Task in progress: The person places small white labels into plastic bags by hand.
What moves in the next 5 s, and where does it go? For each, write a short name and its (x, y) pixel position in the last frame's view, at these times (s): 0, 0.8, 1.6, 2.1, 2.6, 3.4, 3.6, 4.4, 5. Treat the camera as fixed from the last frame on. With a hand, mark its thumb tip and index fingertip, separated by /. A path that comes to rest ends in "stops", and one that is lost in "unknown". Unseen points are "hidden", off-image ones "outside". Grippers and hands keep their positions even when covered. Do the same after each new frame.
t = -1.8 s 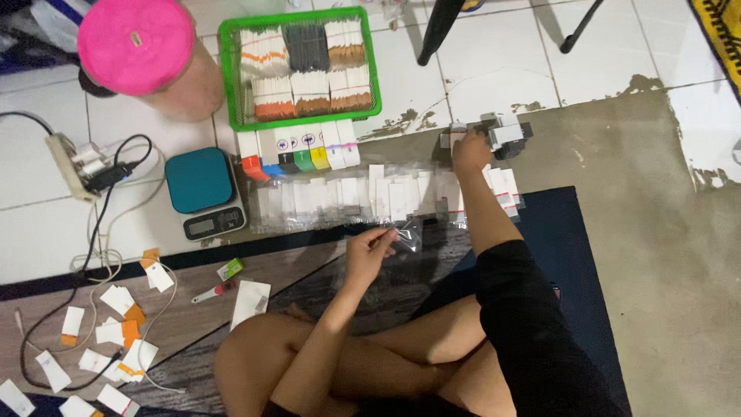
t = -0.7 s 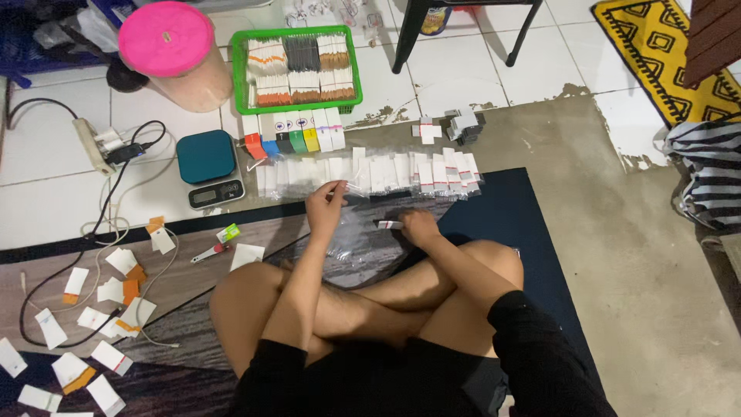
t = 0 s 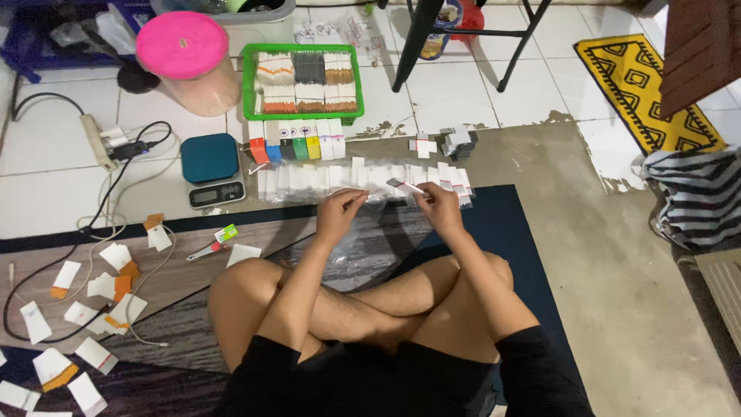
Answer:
white label bundle with red band: (406, 186) (411, 197) (411, 191) (406, 203) (412, 197) (400, 211) (395, 216) (368, 226) (381, 221)
clear plastic bag: (374, 199) (383, 202) (387, 205) (386, 205) (386, 209) (383, 211) (384, 219) (370, 222) (380, 218)
left hand: (363, 194)/(368, 191) (368, 200)/(374, 195) (371, 201)/(377, 196) (374, 202)/(379, 198) (374, 209)/(370, 205) (372, 206)/(377, 203) (382, 218)/(384, 214) (372, 203)/(373, 204) (374, 218)/(371, 207)
right hand: (418, 197)/(417, 189) (416, 202)/(414, 196) (424, 197)/(422, 192) (416, 208)/(414, 202) (426, 203)/(425, 197) (412, 217)/(410, 212) (405, 217)/(401, 212) (380, 213)/(377, 221) (378, 219)/(379, 214)

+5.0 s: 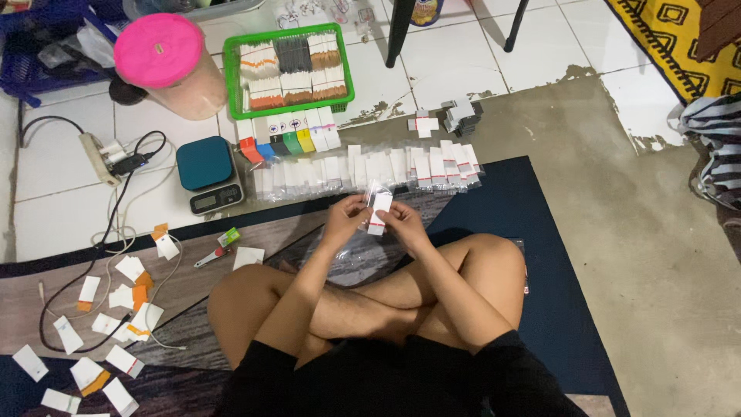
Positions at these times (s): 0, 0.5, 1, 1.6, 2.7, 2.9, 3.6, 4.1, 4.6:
white label bundle with red band: (380, 213) (441, 156) (435, 164) stops
clear plastic bag: (379, 210) (441, 156) (435, 164) stops
clear plastic bag: hidden hidden (336, 225) (362, 230) (370, 204) (369, 198) (367, 180) stops
left hand: (372, 210)/(369, 199) (342, 232)/(320, 220) (324, 226)/(321, 230) (362, 229)/(360, 225) (361, 196)/(365, 196) (366, 193)/(361, 192) (355, 175)/(357, 176) stops
right hand: (375, 211)/(377, 206) (440, 151)/(449, 150) (430, 178)/(434, 172) (362, 227)/(364, 224) (365, 191)/(364, 191) (367, 185)/(369, 189) (414, 121)/(412, 113) (426, 127)/(428, 116) (423, 128)/(429, 112)

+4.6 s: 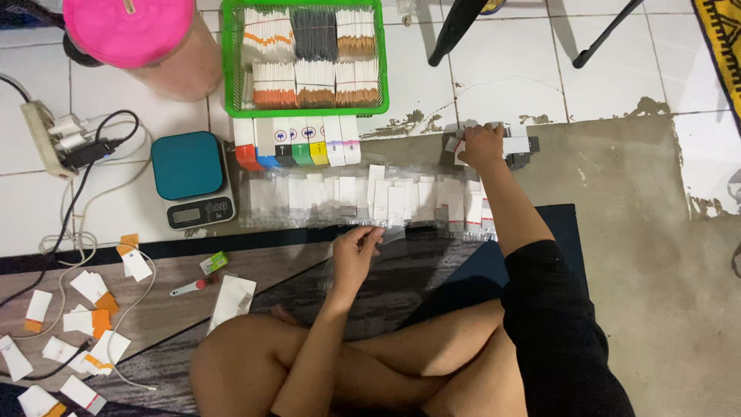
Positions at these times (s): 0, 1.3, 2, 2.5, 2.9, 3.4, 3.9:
white label bundle with red band: (462, 148) (406, 262) (428, 274) (421, 288) (415, 292) (416, 300) (445, 274)
clear plastic bag: (390, 236) (382, 265) (403, 292) (403, 296) (404, 292) (400, 294) (409, 290)
left hand: (379, 230)/(381, 232) (370, 258)/(371, 257) (392, 290)/(397, 284) (393, 292)/(393, 284) (398, 291)/(393, 281) (403, 288)/(399, 277) (395, 286)/(397, 281)
right hand: (462, 155)/(471, 136) (416, 269)/(417, 260) (447, 284)/(444, 275) (438, 298)/(433, 288) (430, 297)/(423, 288) (431, 305)/(425, 297) (462, 284)/(454, 272)

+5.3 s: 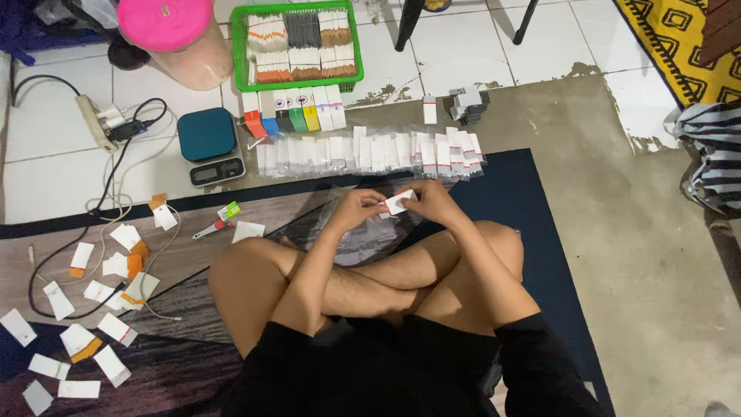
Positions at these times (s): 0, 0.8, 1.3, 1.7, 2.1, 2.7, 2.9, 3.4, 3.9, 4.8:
white label bundle with red band: (397, 204) (388, 203) (370, 214) (386, 212) (408, 186) (467, 139) (464, 141) (471, 145) (478, 148) (478, 146)
clear plastic bag: (391, 206) (389, 201) (372, 211) (387, 208) (409, 183) (467, 139) (464, 141) (471, 145) (478, 148) (478, 146)
left hand: (389, 209)/(388, 201) (383, 197)/(381, 191) (382, 195)/(379, 189) (382, 208)/(379, 204) (404, 182)/(399, 176) (440, 188)/(442, 191) (468, 185)/(469, 186) (488, 180)/(477, 177) (457, 195)/(457, 192) (334, 212)/(319, 203)
right hand: (404, 201)/(397, 194) (402, 195)/(404, 187) (383, 207)/(383, 201) (400, 197)/(406, 182) (411, 181)/(412, 176) (464, 145)/(468, 137) (472, 132)/(462, 121) (470, 137)/(462, 131) (482, 157)/(488, 147) (474, 173)/(479, 164)

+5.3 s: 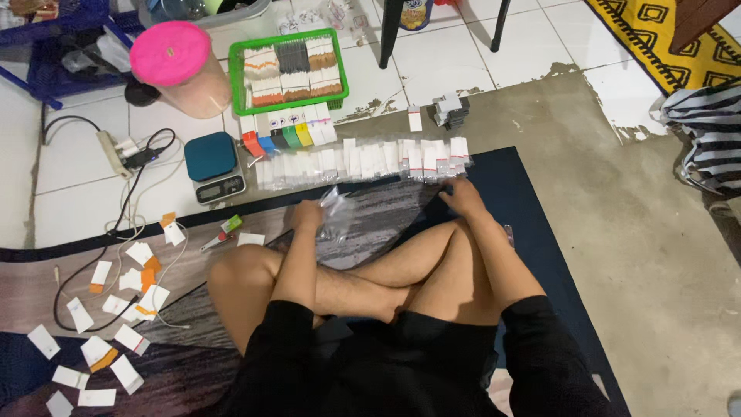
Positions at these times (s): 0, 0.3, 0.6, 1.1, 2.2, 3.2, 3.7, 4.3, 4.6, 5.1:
white label bundle with red band: (415, 119) (415, 119) (415, 119) (415, 119) (416, 111) (378, 203) (372, 201) (384, 161) (381, 162) (390, 171)
clear plastic bag: (333, 206) (337, 204) (385, 202) (379, 185) (323, 130) (318, 156) (329, 178) (357, 178) stops
left hand: (319, 208)/(318, 211) (334, 203)/(332, 201) (384, 204)/(384, 202) (378, 168)/(378, 180) (312, 116)/(313, 114) (308, 140)/(308, 140) (319, 172)/(320, 170) (340, 172)/(346, 170) (344, 175)/(347, 173) (348, 180)/(343, 178)
right hand: (440, 193)/(441, 185) (428, 203)/(428, 196) (395, 191)/(397, 182) (384, 168)/(382, 172) (412, 117)/(426, 111) (389, 208)/(386, 200) (380, 204)/(381, 201) (398, 159)/(390, 154) (398, 160)/(393, 159) (400, 170)/(396, 166)

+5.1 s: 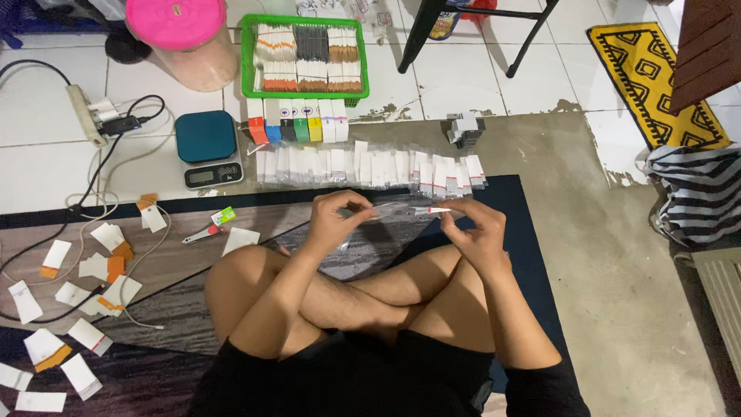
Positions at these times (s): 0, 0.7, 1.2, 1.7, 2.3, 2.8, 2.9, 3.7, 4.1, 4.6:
white label bundle with red band: (432, 211) (424, 214) (430, 209) (415, 212) (435, 256) (454, 283) (453, 290) (449, 261) (401, 211) (400, 204)
clear plastic bag: (393, 212) (391, 211) (395, 211) (389, 211) (412, 251) (418, 272) (416, 278) (420, 246) (383, 210) (385, 206)
left hand: (377, 209)/(372, 207) (377, 207)/(372, 204) (380, 211)/(374, 208) (378, 209)/(375, 206) (408, 241)/(411, 241) (412, 272)/(407, 262) (414, 279)/(404, 269) (420, 232)/(416, 230) (389, 196)/(381, 185) (382, 207)/(380, 208)
right hand: (441, 210)/(438, 206) (438, 212)/(432, 211) (441, 212)/(439, 208) (428, 218)/(424, 214) (434, 260)/(431, 255) (439, 272)/(443, 259) (439, 277)/(444, 265) (444, 238)/(438, 246) (397, 205)/(406, 184) (392, 201)/(391, 196)

